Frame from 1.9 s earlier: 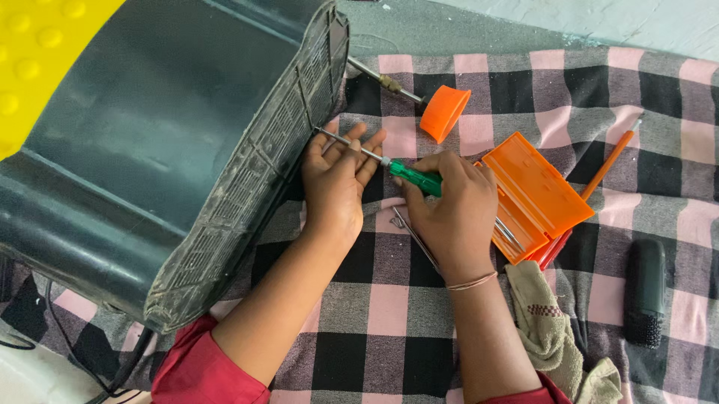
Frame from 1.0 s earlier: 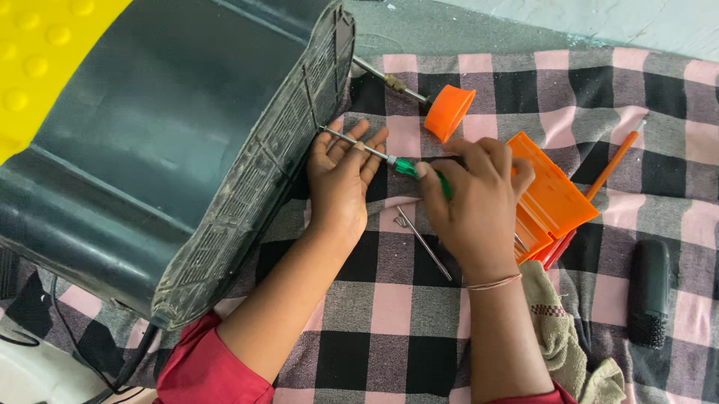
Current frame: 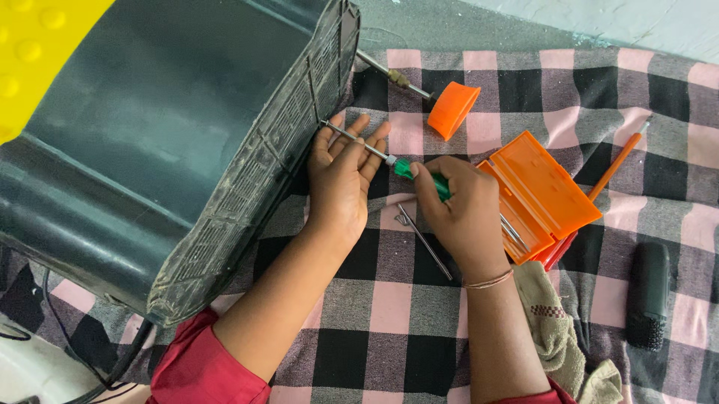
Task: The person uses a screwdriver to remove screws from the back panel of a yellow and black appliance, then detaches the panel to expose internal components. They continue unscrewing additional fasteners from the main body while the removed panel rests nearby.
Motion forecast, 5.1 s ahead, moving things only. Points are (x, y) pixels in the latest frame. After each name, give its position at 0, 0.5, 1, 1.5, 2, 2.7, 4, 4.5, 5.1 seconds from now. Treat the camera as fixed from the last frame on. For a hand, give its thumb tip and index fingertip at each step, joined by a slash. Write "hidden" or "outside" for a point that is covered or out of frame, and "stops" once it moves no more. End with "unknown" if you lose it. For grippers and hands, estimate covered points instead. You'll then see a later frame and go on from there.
left hand: (359, 138)/(345, 112) (355, 139)/(344, 114) (354, 139)/(344, 114) (371, 149)/(329, 128) (378, 150)/(330, 124) (373, 145)/(336, 125) (373, 145)/(338, 125) (383, 150)/(354, 127) (397, 149)/(336, 149)
right hand: (412, 166)/(423, 176) (400, 176)/(412, 165) (403, 177)/(418, 156) (399, 181)/(416, 152) (391, 183)/(406, 155) (394, 179)/(398, 168) (393, 184)/(399, 167) (398, 183)/(405, 168) (404, 181)/(414, 167)

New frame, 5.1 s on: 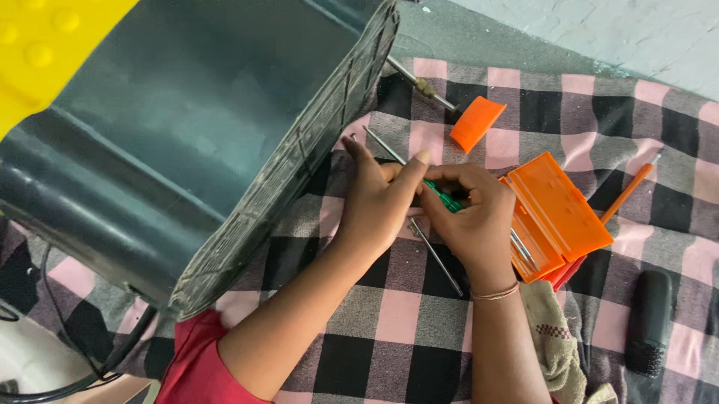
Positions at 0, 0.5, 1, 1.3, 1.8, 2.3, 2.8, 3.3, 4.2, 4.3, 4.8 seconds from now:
green-handled screwdriver: (427, 183) (422, 187) (426, 185) (443, 179) (446, 192) (474, 163) (466, 161) (463, 164) (387, 219) (370, 221) (366, 237)
small metal screw: (354, 137) (354, 137) (354, 137) (354, 137) (384, 150) (406, 185) (425, 216) (442, 243) stops
left hand: (420, 156)/(353, 149) (417, 164)/(351, 144) (415, 164)/(359, 130) (400, 160)/(370, 130) (386, 150)/(382, 134) (437, 198)/(439, 197) (449, 227)/(455, 225) (443, 227)/(456, 225) (323, 217)/(323, 177) (295, 203)/(308, 160) (307, 206)/(327, 182)
right hand: (422, 188)/(434, 175) (420, 193)/(428, 182) (422, 189)/(432, 180) (438, 178)/(447, 172) (441, 194)/(450, 186) (477, 163)/(484, 162) (467, 162)/(477, 159) (464, 165)/(473, 159) (400, 223)/(399, 208) (383, 230)/(383, 213) (376, 239)/(341, 251)

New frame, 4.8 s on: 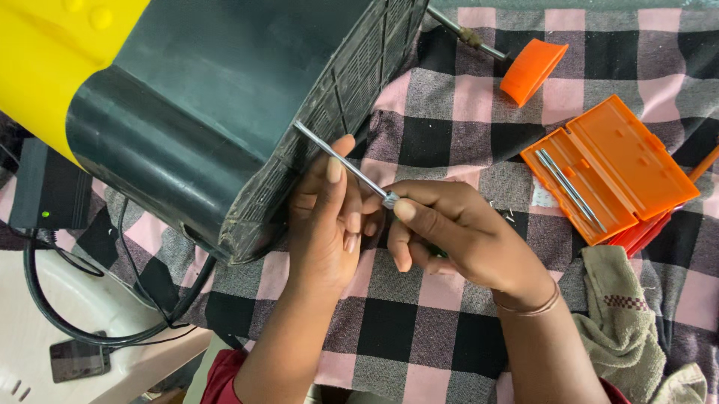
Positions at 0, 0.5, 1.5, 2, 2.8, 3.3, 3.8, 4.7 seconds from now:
green-handled screwdriver: (392, 202) (379, 194) (428, 152) (456, 137) (475, 44) (483, 108) (525, 52) (412, 175)
left hand: (330, 171)/(352, 146) (331, 171)/(349, 144) (405, 201)/(391, 134) (396, 188)/(398, 140) (377, 180)/(385, 144) (378, 180)/(390, 150) (377, 185)/(388, 156) (391, 216)/(369, 141)
right hand: (400, 202)/(365, 217) (365, 208)/(362, 187) (427, 169)/(434, 139) (447, 154)/(463, 130) (556, 88)/(497, 64) (501, 116)/(478, 74) (443, 68)/(420, 56) (416, 87)/(334, 91)

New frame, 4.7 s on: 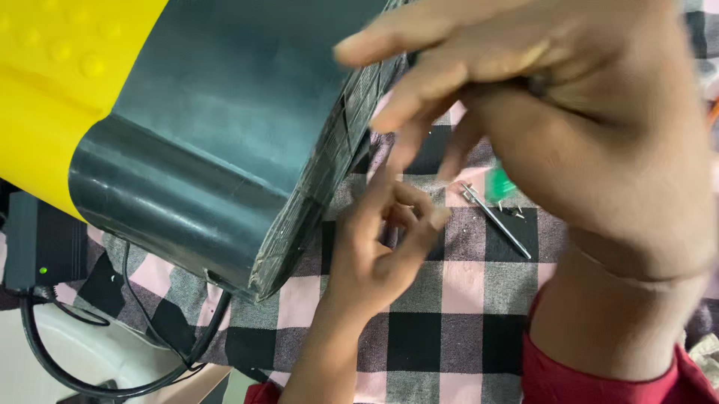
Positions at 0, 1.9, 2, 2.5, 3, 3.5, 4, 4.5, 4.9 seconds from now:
green-handled screwdriver: (500, 183) (588, 32) (583, 31) (601, 17) (595, 17) (586, 22) (589, 19) (531, 128) (427, 101)
black vented back panel: (335, 146) (335, 146) (335, 146) (335, 146) (335, 146) (335, 146) (335, 146) (335, 146) (339, 112)
left hand: (439, 221)/(408, 149) (408, 214)/(351, 114) (407, 217)/(350, 113) (402, 218)/(347, 113) (404, 218)/(348, 113) (404, 223)/(345, 114) (404, 221)/(346, 113) (403, 222)/(343, 118) (393, 219)/(342, 118)
right hand: (494, 97)/(417, 108) (660, 112)/(634, 52) (663, 90)/(639, 39) (662, 81)/(651, 54) (651, 80)/(641, 63) (645, 79)/(638, 59) (635, 78)/(632, 38) (524, 165)/(515, 101) (442, 160)/(437, 76)

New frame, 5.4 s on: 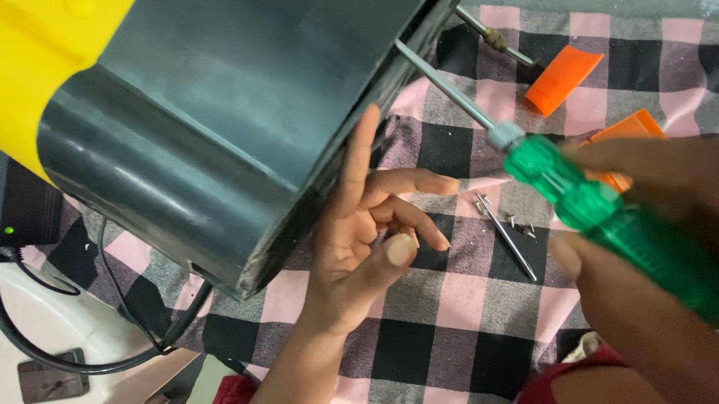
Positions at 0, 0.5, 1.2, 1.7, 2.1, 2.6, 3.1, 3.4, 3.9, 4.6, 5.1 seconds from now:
green-handled screwdriver: (528, 159) (498, 117) (420, 8) (407, 47) (506, 106) (615, 170) (579, 139) (562, 130) (624, 134) (674, 135) (622, 154)
black vented back panel: (357, 132) (361, 163) (373, 204) (363, 203) (381, 149) (381, 149) (432, 143) (431, 153) outside (714, 174) outside
left hand: (410, 240)/(364, 126) (440, 256)/(418, 164) (483, 315)/(481, 219) (489, 316)/(494, 223) (484, 316)/(498, 237) outside (386, 309)/(390, 323) (351, 286)/(376, 287) outside (688, 234)/(637, 132) (634, 57)/(607, 1)
right hand: (552, 234)/(570, 171) (465, 25)/(421, 48) (395, 31)/(407, 74) (384, 70)/(421, 98) (510, 65)/(519, 49) (531, 142)/(551, 142) (544, 121)/(522, 135) (533, 116)/(512, 125) (612, 124)/(568, 122) (619, 132)/(596, 112) (625, 129)/(607, 125)

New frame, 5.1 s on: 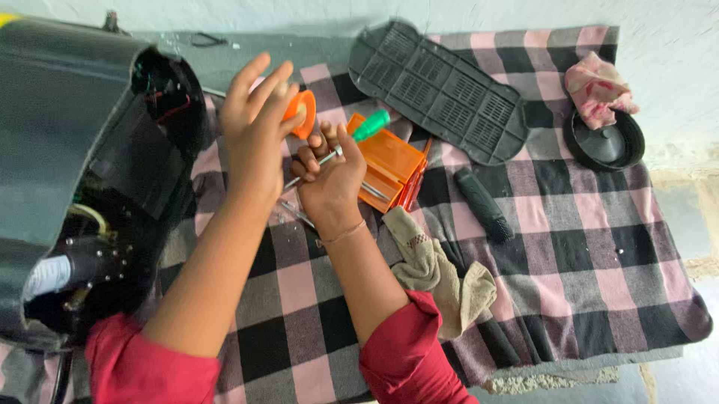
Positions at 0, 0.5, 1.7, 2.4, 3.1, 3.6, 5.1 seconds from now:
green-handled screwdriver: (349, 143) (318, 145) (215, 190) stops
left hand: (279, 94)/(266, 67) (265, 172)/(269, 157) (115, 185)/(197, 163) (146, 178)/(213, 175) (155, 176)/(218, 176) (142, 170)/(201, 171) (141, 179)/(242, 164)
right hand: (342, 127)/(327, 130) (295, 138)/(282, 157) (261, 163)/(255, 178) (247, 197)/(228, 183) (251, 194)/(231, 182) (241, 175)/(228, 216) (246, 150)/(226, 183)

